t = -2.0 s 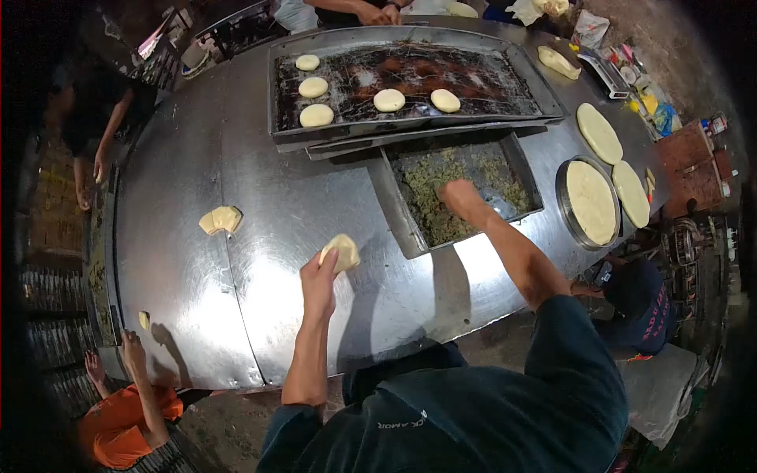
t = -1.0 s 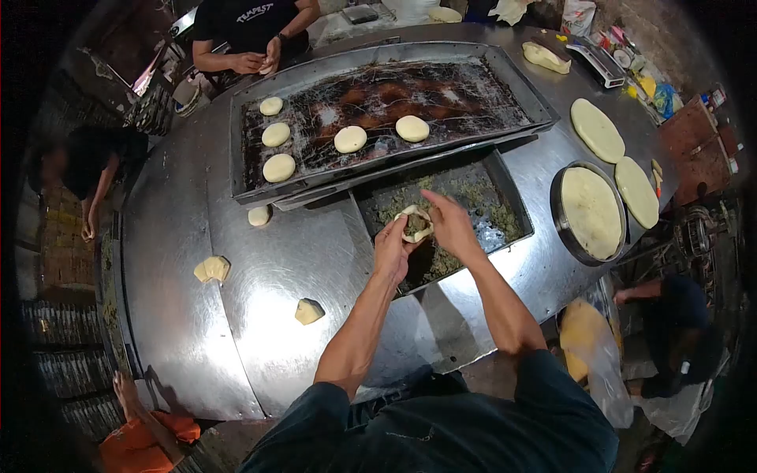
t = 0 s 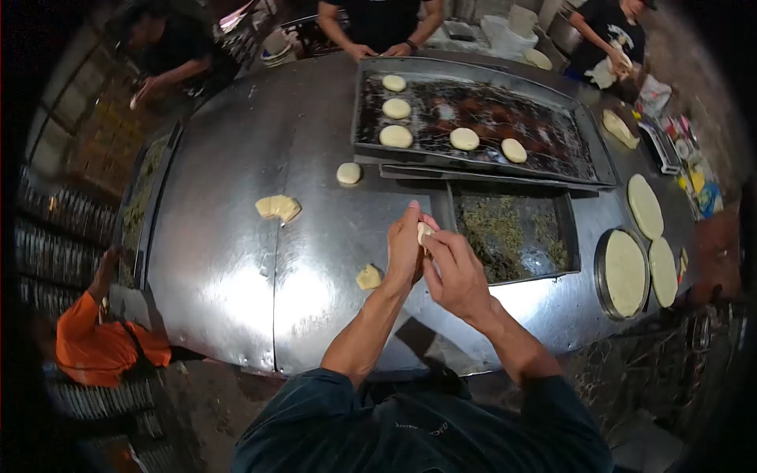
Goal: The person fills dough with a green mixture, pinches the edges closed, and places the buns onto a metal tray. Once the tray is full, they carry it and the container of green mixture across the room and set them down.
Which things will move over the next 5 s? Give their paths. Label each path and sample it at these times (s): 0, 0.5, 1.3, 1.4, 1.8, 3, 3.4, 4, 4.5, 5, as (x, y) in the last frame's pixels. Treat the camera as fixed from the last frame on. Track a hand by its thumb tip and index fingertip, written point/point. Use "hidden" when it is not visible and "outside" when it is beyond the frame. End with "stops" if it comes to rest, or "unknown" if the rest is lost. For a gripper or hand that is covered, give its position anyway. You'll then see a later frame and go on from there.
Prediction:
filled dough bun: (423, 233) (351, 285) (391, 356) (391, 356) (455, 318) (554, 160) stops
round dough bun: (349, 174) (349, 174) (349, 174) (349, 174) (350, 173) (591, 171) (585, 169) stops
filled dough bun: (369, 278) (369, 278) (369, 278) (369, 278) (369, 278) hidden (361, 294) (405, 285) (381, 285) (394, 266)
left hand: (413, 204)/(434, 225) (332, 273)/(360, 283) (290, 320)/(296, 316) (295, 302)/(299, 297) (347, 169)/(337, 167) (391, 281)/(385, 259) (369, 296)/(360, 286) (392, 275)/(394, 279) (375, 281)/(381, 278) (389, 261)/(394, 255)
right hand: (431, 250)/(431, 243) (347, 314)/(338, 298) (366, 331)/(367, 307) (364, 333)/(366, 309) (464, 317)/(468, 298) (577, 163)/(579, 159) (495, 142)/(497, 131) (413, 264)/(408, 276) (473, 258)/(472, 252) (492, 233)/(492, 233)

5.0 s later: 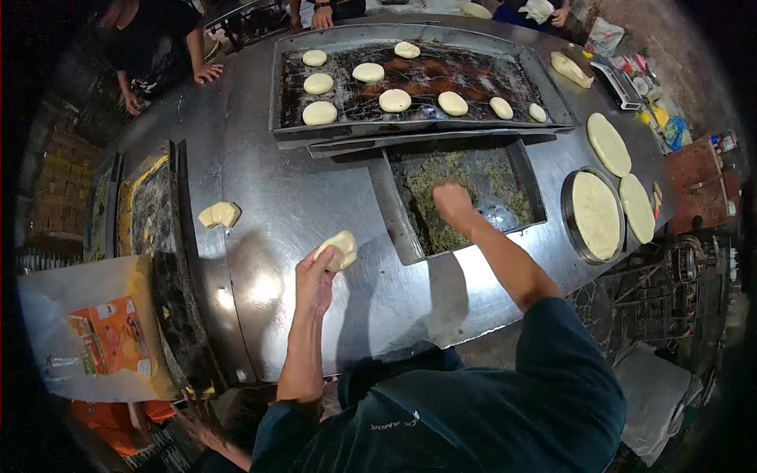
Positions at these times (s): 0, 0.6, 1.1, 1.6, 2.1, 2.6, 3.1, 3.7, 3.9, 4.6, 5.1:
filled dough bun: (338, 251) (437, 188) (448, 182) (458, 181) (448, 183) (363, 230) (299, 306) (360, 331) (326, 353) (392, 305) (438, 76)
left hand: (330, 247)/(335, 239) (433, 177)/(439, 181) (446, 172)/(449, 171) (457, 176)/(458, 167) (441, 176)/(448, 169) (339, 207)/(372, 219) (271, 278)/(304, 279) (292, 322)/(296, 311) (233, 297)/(238, 290) (263, 201)/(268, 200) (257, 184)/(259, 181)
right hand: (442, 195)/(443, 194) (451, 187)/(447, 176) (465, 173)/(462, 159) (474, 175)/(471, 170) (461, 187)/(460, 169) (376, 240)/(374, 232) (301, 311)/(297, 299) (377, 344)/(370, 337) (317, 339)/(301, 319) (396, 303)/(400, 286) (431, 80)/(438, 73)

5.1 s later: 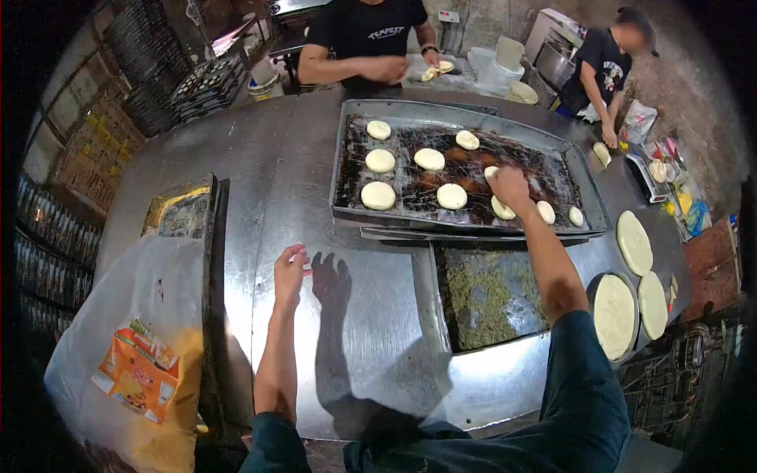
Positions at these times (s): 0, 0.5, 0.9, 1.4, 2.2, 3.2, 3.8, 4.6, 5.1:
round dough bun: (429, 158) (440, 160) stops
round dough bun: (467, 140) (467, 140) (452, 128) (438, 136) stops
filled dough bun: hidden hidden hidden hidden hidden (281, 190) (289, 343) (380, 376) (345, 343)
left hand: (303, 251)/(305, 247) (312, 293)/(313, 285) (294, 338)/(296, 336) (251, 164)/(263, 165) (286, 186)/(291, 183) (277, 190)/(290, 182) (284, 339)/(284, 331) (354, 361)/(369, 363) (343, 345)/(348, 334)
right hand: (488, 180)/(495, 173) (438, 150)/(448, 146) (454, 130)/(461, 126) (423, 154)/(423, 129) (400, 391)/(397, 371) (413, 386)/(412, 371) (338, 358)/(331, 335) (377, 363)/(382, 365) (472, 281)/(479, 282)

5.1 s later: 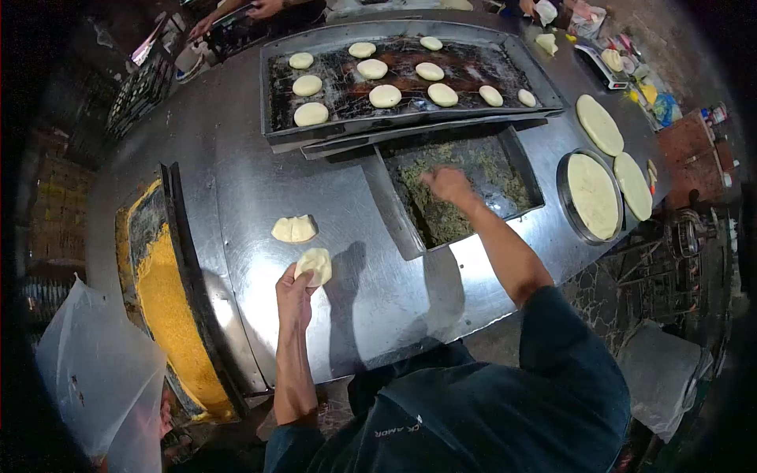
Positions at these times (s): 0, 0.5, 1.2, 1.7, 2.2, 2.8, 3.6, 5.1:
filled dough bun: (313, 267) (392, 198) (433, 164) (426, 171) (307, 255) (295, 300) (392, 321) (475, 70)
filled dough bun: (285, 229) (285, 229) (285, 229) (285, 229) (285, 229) (285, 229) (285, 229) (301, 265)
left hand: (311, 269)/(314, 257) (386, 192)/(391, 190) (433, 161)/(439, 157) (430, 179)/(425, 161) (275, 243)/(309, 245) (257, 299)/(291, 294) (262, 269)/(261, 261) (288, 266)/(292, 257)
right hand: (430, 176)/(439, 176) (441, 184)/(440, 173) (452, 173)/(449, 150) (443, 186)/(436, 177) (315, 284)/(302, 266) (297, 345)/(279, 336) (357, 301)/(350, 277) (335, 283)/(335, 260)

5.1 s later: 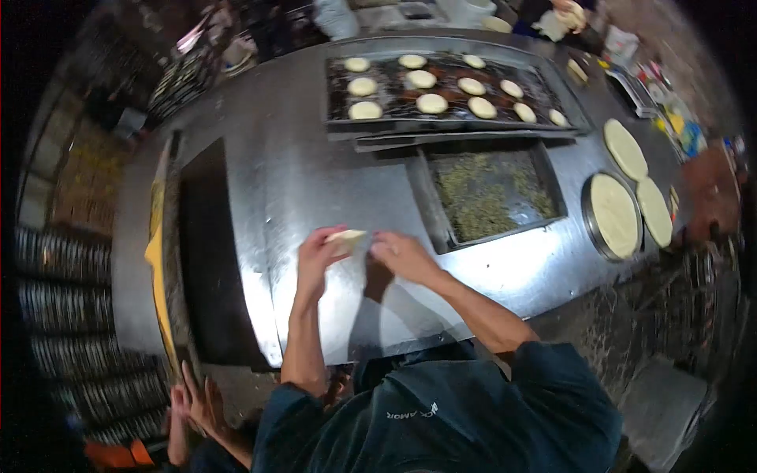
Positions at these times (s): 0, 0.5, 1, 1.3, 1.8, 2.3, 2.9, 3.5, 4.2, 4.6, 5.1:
filled dough bun: (344, 240) (397, 247) (347, 257) (347, 260) (432, 191) (470, 172) (478, 177) (491, 147) (447, 185) (402, 213) (423, 308)
left hand: (333, 237)/(338, 230) (374, 240)/(387, 249) (350, 259)/(350, 252) (343, 256)/(348, 252) (429, 183)/(434, 184) (468, 164)/(474, 166) (485, 170)/(484, 164) (490, 138)/(492, 137) (437, 167)/(453, 181) (388, 192)/(407, 205) (353, 304)/(356, 294)
right hand: (374, 258)/(375, 241) (399, 233)/(405, 244) (475, 219)/(480, 221) (474, 213)/(473, 209) (482, 192)/(478, 188) (482, 172)/(478, 161) (488, 166)/(482, 166) (501, 149)/(501, 142) (458, 197)/(456, 186) (404, 215)/(403, 198) (428, 316)/(423, 312)

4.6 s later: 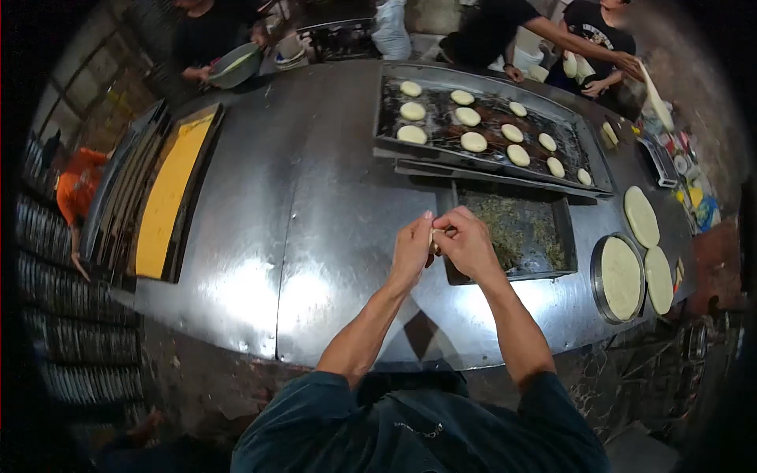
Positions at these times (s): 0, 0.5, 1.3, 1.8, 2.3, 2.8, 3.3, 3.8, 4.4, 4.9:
filled dough bun: (433, 236) (428, 332) (432, 347) (591, 138) (576, 154) stops
piece of pale dough: (403, 274) (403, 274) (406, 274) (381, 295) (453, 223) (418, 260) (322, 305) (379, 258) (495, 222) (499, 221)
left hand: (425, 215)/(439, 231) (363, 313)/(367, 306) (401, 269)/(396, 260) (379, 279)/(382, 283) (440, 212)/(445, 217) (397, 264)/(408, 264) (319, 303)/(323, 296) (384, 255)/(383, 253) (491, 210)/(498, 215) (506, 210)/(506, 209)
right hand: (437, 239)/(438, 222) (431, 340)/(427, 335) (442, 342)/(444, 332) (589, 143)/(592, 140) (473, 211)/(470, 202) (417, 281)/(420, 281) (470, 251)/(470, 248) (488, 237)/(487, 223) (506, 220)/(502, 211) (515, 209)/(512, 202)

